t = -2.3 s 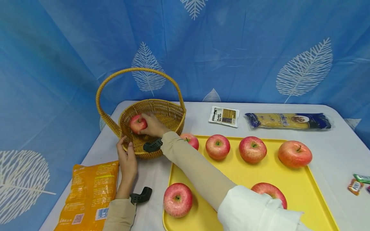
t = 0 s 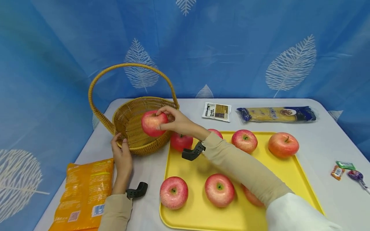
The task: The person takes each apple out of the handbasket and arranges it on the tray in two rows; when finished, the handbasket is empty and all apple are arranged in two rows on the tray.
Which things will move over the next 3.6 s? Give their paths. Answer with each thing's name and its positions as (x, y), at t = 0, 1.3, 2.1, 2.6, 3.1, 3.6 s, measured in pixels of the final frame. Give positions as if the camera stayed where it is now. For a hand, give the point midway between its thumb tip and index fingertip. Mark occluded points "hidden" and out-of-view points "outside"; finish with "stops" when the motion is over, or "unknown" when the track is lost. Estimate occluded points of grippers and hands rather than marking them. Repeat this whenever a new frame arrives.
red apple: (154, 123) (258, 147) (301, 189) (300, 190) stops
right hand: (157, 122) (266, 149) (309, 191) (307, 194) (304, 196) (304, 196)

